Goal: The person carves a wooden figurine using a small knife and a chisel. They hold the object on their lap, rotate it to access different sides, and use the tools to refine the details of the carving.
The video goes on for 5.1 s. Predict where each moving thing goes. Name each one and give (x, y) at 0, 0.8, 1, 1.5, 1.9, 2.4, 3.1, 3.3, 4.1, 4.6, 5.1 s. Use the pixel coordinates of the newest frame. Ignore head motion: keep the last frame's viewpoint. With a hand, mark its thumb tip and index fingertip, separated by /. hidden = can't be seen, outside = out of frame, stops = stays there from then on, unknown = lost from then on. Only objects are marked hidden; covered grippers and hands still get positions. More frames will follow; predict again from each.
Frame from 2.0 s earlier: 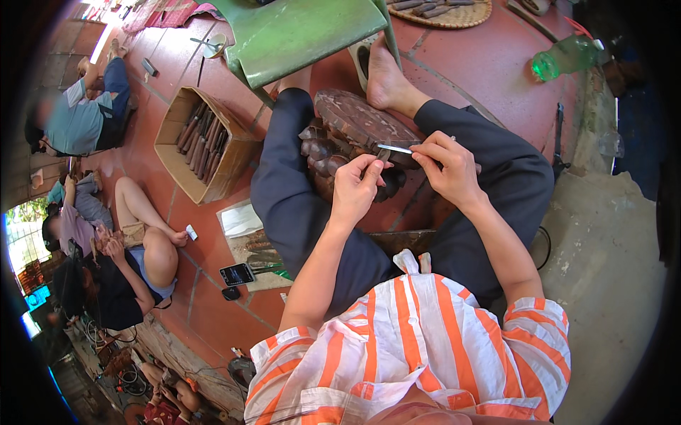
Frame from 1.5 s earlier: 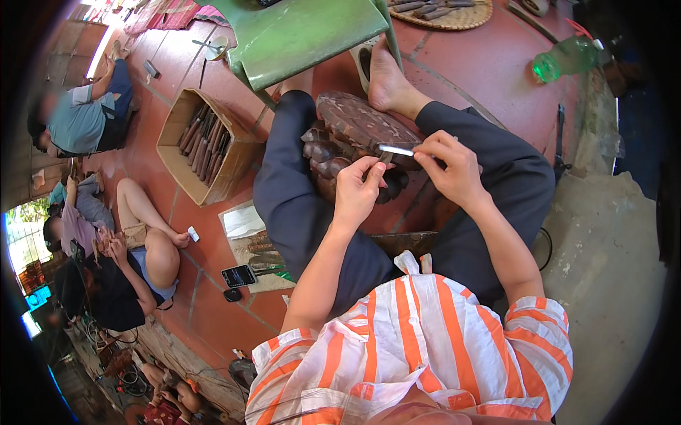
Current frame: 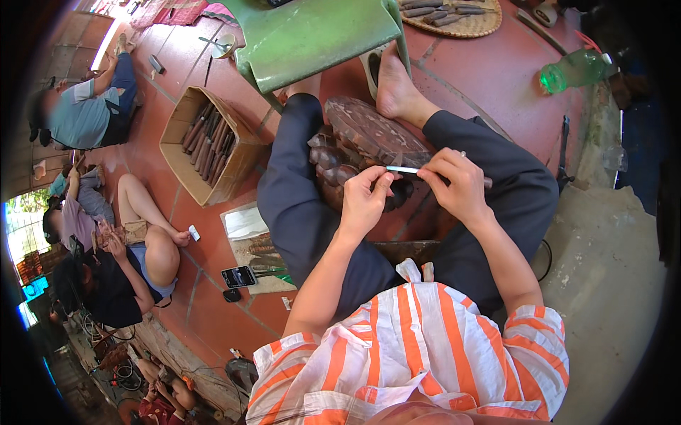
flat steel scraper knife: (384, 175) (393, 164) (393, 170) (394, 163) (405, 180) (410, 183) (419, 189) (417, 185) (395, 174) stops
wooden-handled chisel: (437, 175) (444, 155) (440, 171) (441, 158) (442, 173) (447, 178) (452, 174) (459, 171) (449, 171) (442, 164) (445, 161)
left hand: (392, 172)/(397, 173) (391, 175)/(396, 178) (392, 172)/(397, 175) (389, 175)/(395, 178) (400, 186)/(402, 186) (405, 189)/(407, 189) (415, 194)/(419, 197) (415, 193)/(418, 198) (392, 183)/(391, 182) (389, 180)/(389, 175) (390, 181)/(391, 176)
right hand: (423, 171)/(430, 170) (429, 152)/(437, 151) (428, 166)/(433, 163) (427, 153)/(434, 153) (414, 185)/(418, 178) (420, 180)/(419, 187) (427, 171)/(424, 184) (434, 167)/(429, 180) (435, 163)/(438, 169) (425, 160)/(436, 162) (426, 157)/(436, 158)

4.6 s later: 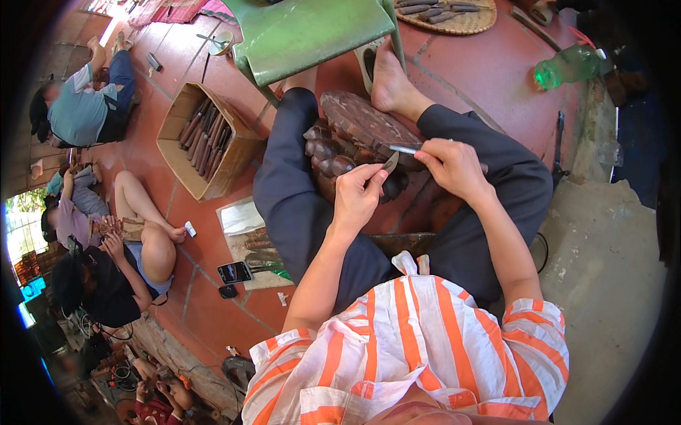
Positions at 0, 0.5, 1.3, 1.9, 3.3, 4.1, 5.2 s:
flat steel scraper knife: (388, 165) (390, 166) (388, 168) (389, 170) (407, 184) (407, 187) (389, 162)
wooden-handled chisel: (436, 157) (440, 154) (435, 159) (439, 150) (440, 169) (442, 167) (431, 176)
left hand: (384, 173)/(384, 168) (385, 174)/(386, 169) (385, 173)/(385, 169) (383, 176)/(385, 171) (408, 186)/(409, 181) (414, 190)/(413, 174) (396, 170)/(396, 173)
right hand: (420, 153)/(430, 156) (421, 150)/(431, 152) (414, 159)/(428, 159) (419, 143)/(432, 145) (413, 174)/(415, 176) (417, 166)/(418, 174) (415, 169)/(423, 172)

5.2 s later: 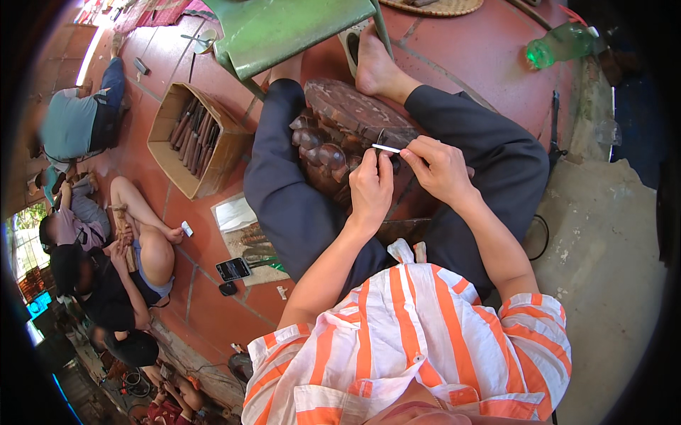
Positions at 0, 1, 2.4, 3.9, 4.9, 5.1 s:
wooden-handled chisel: (421, 158) (423, 140) (421, 159) (421, 149) (423, 140) (429, 134)
right hand: (404, 152)/(413, 155) (406, 133)/(413, 137) (405, 156)/(413, 153) (403, 143)/(415, 143) (404, 134)/(417, 132) (412, 125)/(421, 126)

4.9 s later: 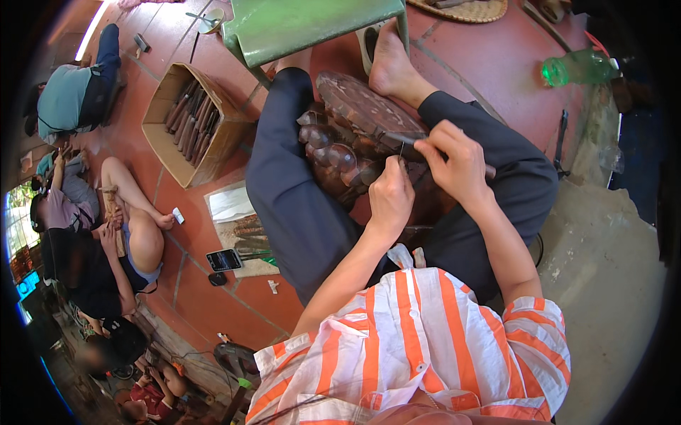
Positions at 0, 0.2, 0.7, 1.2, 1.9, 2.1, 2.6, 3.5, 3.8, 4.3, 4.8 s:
flat steel scraper knife: (400, 154) (401, 152) (401, 154) (401, 151) (402, 151) (402, 156) (403, 151) (424, 174) (420, 176) (346, 169) (338, 164)
wooden-handled chisel: (437, 152) (444, 146) (439, 171) (437, 147) (442, 160) (446, 152) (444, 153) (464, 173) (462, 166) (432, 144) (411, 197)
left hand: (402, 164)/(401, 163) (403, 162)/(402, 162) (403, 166)/(399, 165) (402, 161)/(402, 159) (404, 163)/(401, 164) (403, 159)/(400, 161) (402, 162)/(400, 163) (419, 185)/(420, 178) (418, 181)/(418, 172) (318, 143)/(325, 141) (308, 147)/(313, 146)
right hand: (419, 143)/(432, 143) (428, 135)/(437, 136) (421, 165)/(431, 165) (419, 136)/(430, 137) (423, 151)/(435, 153) (426, 140)/(435, 143) (427, 143)/(437, 145) (437, 173)/(429, 172) (434, 161)/(432, 164) (399, 148)/(399, 153) (382, 200)/(395, 213)

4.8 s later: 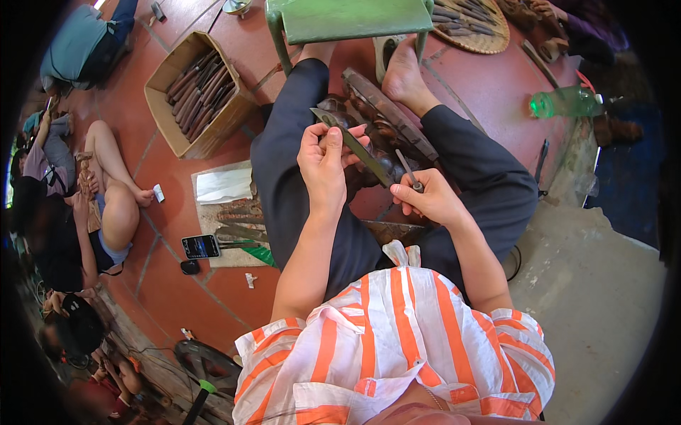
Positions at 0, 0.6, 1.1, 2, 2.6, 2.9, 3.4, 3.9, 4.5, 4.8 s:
flat steel scraper knife: (356, 148) (402, 182) (431, 189) (420, 184) (405, 172) (395, 172) (386, 172) (382, 163) (370, 160) (381, 164)
wooden-handled chisel: (418, 188) (469, 185) (462, 182) (460, 163) (485, 148) (504, 67) (476, 77) (492, 103) (445, 186) (431, 199)
left hand: (333, 125)/(335, 127) (367, 184)/(381, 178) (429, 198)/(426, 205) (442, 204)/(437, 187) (428, 180)/(428, 189) (415, 172)/(420, 185) (407, 172)/(411, 185) (405, 161)/(412, 157) (399, 152)/(407, 154) (416, 167)/(416, 157)
right hand: (392, 188)/(401, 203) (459, 168)/(454, 176) (441, 174)/(441, 189) (473, 145)/(456, 145) (465, 137)/(470, 125) (500, 59)/(500, 63) (460, 77)/(464, 79) (503, 100)/(487, 93) (507, 226)/(452, 169) (435, 185)/(416, 192)

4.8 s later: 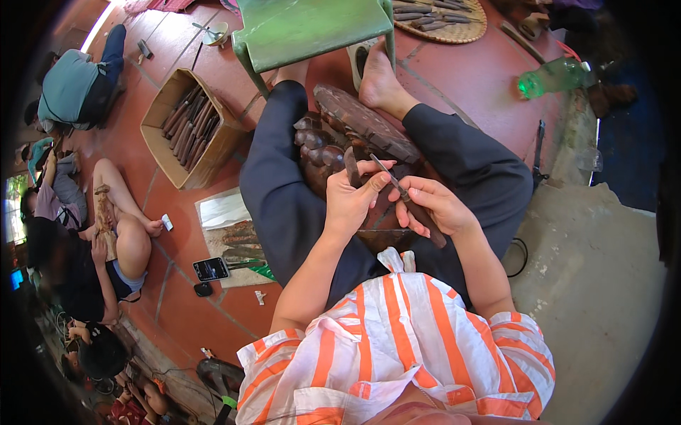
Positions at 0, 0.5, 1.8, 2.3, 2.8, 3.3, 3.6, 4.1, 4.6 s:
flat steel scraper knife: (354, 175) (361, 167) (382, 164) (384, 159) (384, 158) (381, 164) (383, 159) (398, 167) (411, 182)
wooden-handled chisel: (410, 203) (414, 193) (412, 172) (416, 161) (421, 155) (412, 175) (422, 162) (430, 167) (441, 171)
left hand: (388, 173)/(389, 163) (383, 167)/(383, 161) (387, 164)/(395, 167) (388, 164)/(395, 166) (389, 165)/(396, 169) (387, 165)/(394, 168) (387, 165)/(396, 169) (398, 173)/(404, 181) (412, 187)/(415, 198)
right hand: (412, 188)/(395, 198) (414, 185)/(399, 172) (407, 167)/(400, 153) (412, 160)/(405, 147) (414, 158)/(408, 145) (408, 170)/(401, 157) (414, 161)/(409, 147) (409, 168)/(412, 148) (416, 167)/(419, 157)

